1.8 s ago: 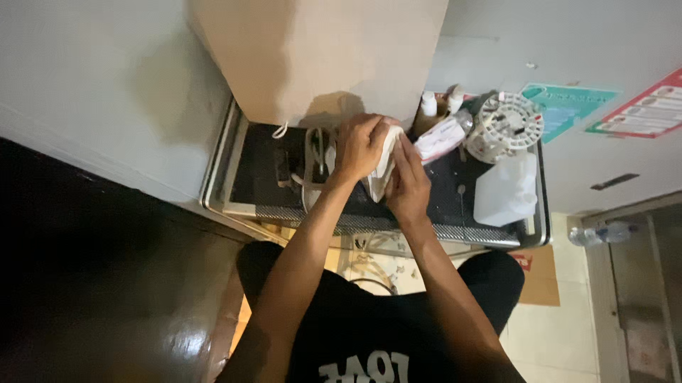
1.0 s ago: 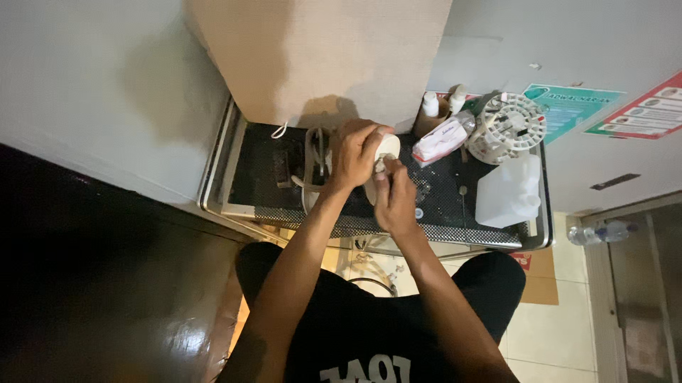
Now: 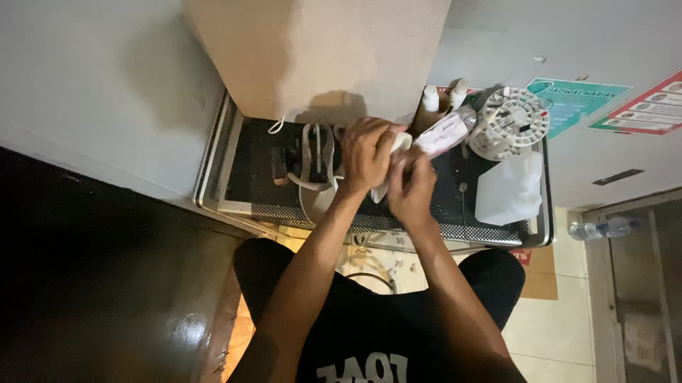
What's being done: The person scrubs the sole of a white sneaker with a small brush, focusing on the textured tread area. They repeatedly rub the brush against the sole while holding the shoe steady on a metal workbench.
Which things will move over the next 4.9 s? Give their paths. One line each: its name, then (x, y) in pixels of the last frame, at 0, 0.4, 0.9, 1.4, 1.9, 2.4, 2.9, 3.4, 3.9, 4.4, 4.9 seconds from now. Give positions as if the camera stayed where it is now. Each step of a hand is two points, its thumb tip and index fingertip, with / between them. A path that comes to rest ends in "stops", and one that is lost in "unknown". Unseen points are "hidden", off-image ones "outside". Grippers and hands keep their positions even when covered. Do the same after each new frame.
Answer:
white shoe with cream sole: (390, 165) (382, 163) (376, 161) (390, 167) (384, 167) (376, 162) (368, 162) (363, 166) (364, 166) (370, 159) (370, 161)
small crumpled scrubbing wipe: hidden hidden hidden hidden (399, 151) (393, 153) (383, 150) (376, 150) (379, 155) (380, 159) (381, 162)
left hand: (395, 125)/(406, 129) (391, 122)/(398, 124) (381, 124)/(387, 124) (394, 134)/(396, 138) (385, 128)/(389, 130) (371, 131)/(378, 128) (359, 131)/(367, 127) (354, 129)/(362, 125) (356, 131)/(367, 129) (362, 120)/(372, 119) (363, 121)/(374, 119)
right hand: (401, 160)/(400, 161) (404, 141)/(399, 146) (394, 154)/(390, 157) (412, 147)/(407, 159) (406, 149)/(403, 152) (395, 158)/(389, 156) (385, 152)/(382, 154) (380, 149)/(380, 152) (382, 157)/(385, 159) (382, 162)/(384, 164) (383, 163)/(384, 169)

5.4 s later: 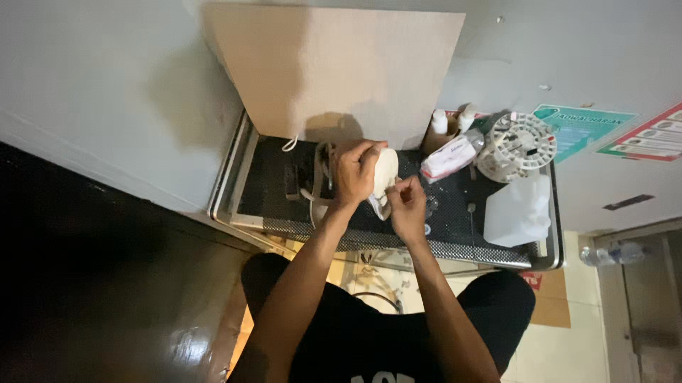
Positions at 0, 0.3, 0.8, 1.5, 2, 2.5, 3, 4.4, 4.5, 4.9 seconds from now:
white shoe with cream sole: (383, 181) (383, 179) (381, 182) (387, 178) (385, 179) (384, 181) (377, 180) (366, 173) (367, 178) (379, 182)
left hand: (376, 147)/(386, 145) (380, 142)/(390, 142) (376, 144)/(387, 141) (382, 146)/(392, 146) (380, 149)/(388, 145) (377, 152)/(385, 146) (362, 149)/(377, 144) (356, 150)/(368, 144) (354, 150)/(366, 145) (363, 148)/(374, 145)
right hand: (392, 188)/(397, 192) (393, 185)/(396, 190) (388, 186)/(390, 192) (396, 194)/(391, 196) (397, 183)/(397, 185) (404, 183)/(406, 181) (392, 188)/(397, 166) (376, 170)/(377, 142) (382, 181)/(383, 154) (411, 173)/(412, 183)

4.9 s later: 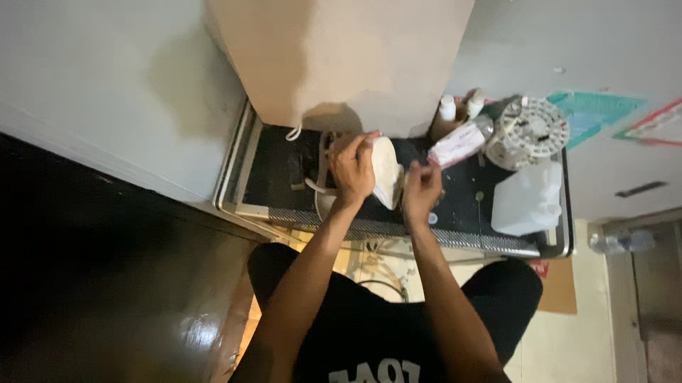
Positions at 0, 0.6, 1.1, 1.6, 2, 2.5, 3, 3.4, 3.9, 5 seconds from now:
white shoe with cream sole: (385, 172) (394, 171) (404, 171) (399, 167) (395, 165) (408, 171) (397, 167) (389, 168) (381, 167) (377, 155)
small crumpled scrubbing wipe: hidden (406, 149) (411, 162) (407, 168) (402, 180) (402, 175) (403, 169) (397, 158) (390, 164) (384, 152)
left hand: (368, 137)/(380, 134) (384, 134)/(391, 133) (399, 137)/(407, 135) (390, 138)/(401, 133) (384, 134)/(396, 130) (403, 143)/(410, 141) (388, 143)/(397, 139) (379, 146)/(389, 141) (369, 145)/(381, 143) (368, 130)/(377, 131)
right hand: (418, 163)/(418, 173) (408, 156)/(410, 154) (421, 158)/(417, 164) (409, 174)/(409, 175) (403, 188)/(403, 178) (422, 160)/(416, 165) (411, 174)/(400, 171) (408, 161)/(399, 161) (389, 170)/(389, 166) (384, 161)/(383, 167)

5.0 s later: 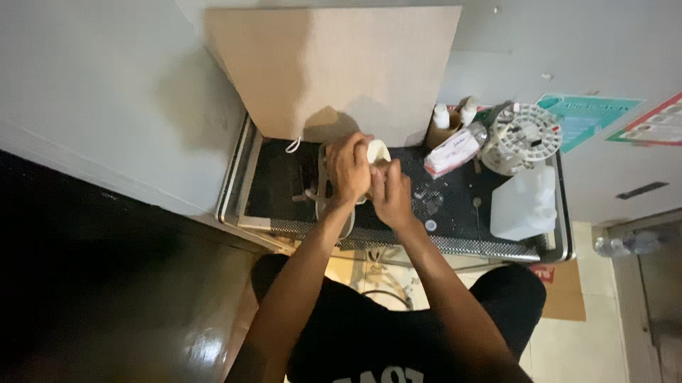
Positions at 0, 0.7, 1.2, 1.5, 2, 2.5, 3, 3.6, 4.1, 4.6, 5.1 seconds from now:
white shoe with cream sole: (373, 165) (383, 172) (388, 172) (384, 173) (386, 179) (385, 179) (375, 186) (381, 185) (385, 182) (387, 187) (386, 189)
small crumpled scrubbing wipe: (380, 162) (393, 176) (395, 159) (394, 177) (396, 180) (398, 183) (392, 183) (397, 187) (399, 184) (417, 188) hidden
left hand: (363, 141)/(372, 141) (372, 144)/(380, 142) (381, 148)/(388, 149) (371, 142)/(380, 140) (380, 143)/(385, 130) (378, 150)/(384, 150) (363, 167)/(376, 158) (368, 159)/(382, 153) (375, 156)/(384, 152) stops
right hand: (380, 170)/(380, 176) (396, 177)/(393, 159) (397, 167)/(399, 173) (392, 176)/(396, 174) (403, 179)/(403, 180) (402, 188)/(400, 189) (389, 187)/(387, 193) (401, 191)/(401, 199) (402, 185)/(399, 192) (431, 175)/(423, 181) (408, 197)/(400, 193)

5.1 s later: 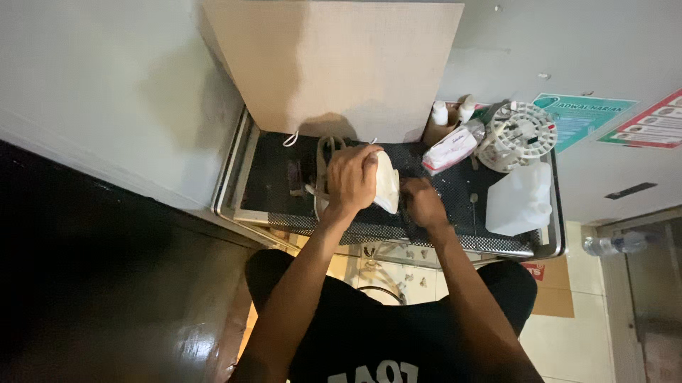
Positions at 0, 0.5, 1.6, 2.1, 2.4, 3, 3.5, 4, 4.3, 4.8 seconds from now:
white shoe with cream sole: (385, 183) (383, 172) (390, 180) (391, 178) (381, 178) (388, 180) (392, 184) (389, 183) (392, 189) (389, 201)
small crumpled scrubbing wipe: hidden hidden hidden (401, 169) (399, 189) (398, 186) hidden hidden hidden (406, 187)
left hand: (374, 155)/(383, 150) (379, 146)/(383, 144) (384, 149)/(389, 147) (388, 150)/(392, 150) (369, 147)/(378, 143) (381, 155)/(386, 152) (390, 160)/(395, 156) (387, 155)/(389, 154) (381, 163)/(387, 159) (395, 229)/(392, 176)
right hand: (405, 193)/(397, 189) (391, 171)/(387, 158) (407, 190)/(404, 189) (399, 176)/(402, 164) (403, 193)/(401, 195) (407, 183)/(404, 193) (406, 164)/(400, 181) (398, 158)/(391, 174) (407, 186)/(399, 200) (412, 186)/(407, 189)

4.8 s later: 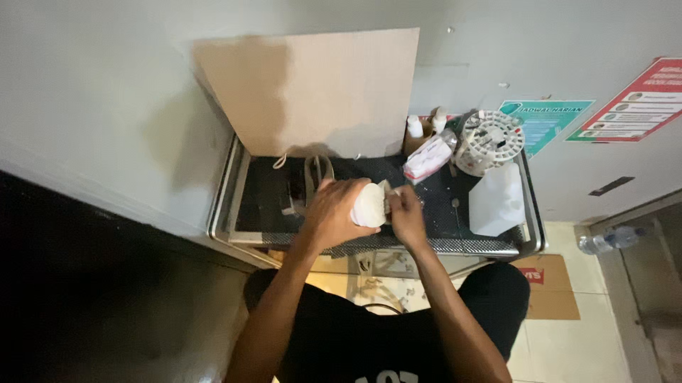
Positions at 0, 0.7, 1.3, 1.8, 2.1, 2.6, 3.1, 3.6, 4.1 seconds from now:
white shoe with cream sole: (369, 204) (397, 169) (396, 185) (392, 184) (381, 184) (375, 179) (376, 174) (383, 176) (382, 179)
small crumpled scrubbing wipe: (388, 194) (382, 214) (418, 140) (417, 145) (393, 160) (381, 172) (366, 185) (378, 186) (380, 176)
left hand: (376, 231)/(369, 181) (401, 215)/(365, 183) (413, 226)/(376, 190) (411, 226)/(374, 188) (396, 219)/(363, 185) (388, 213)/(364, 180) (382, 210)/(355, 176) (387, 212)/(355, 185) (397, 212)/(365, 177)
right hand: (393, 192)/(390, 196) (379, 221)/(379, 220) (423, 145)/(421, 150) (424, 149)/(418, 161) (395, 164)/(394, 172) (380, 167)/(380, 169) (362, 186)/(370, 197) (368, 182)/(365, 181) (381, 181)/(380, 186)

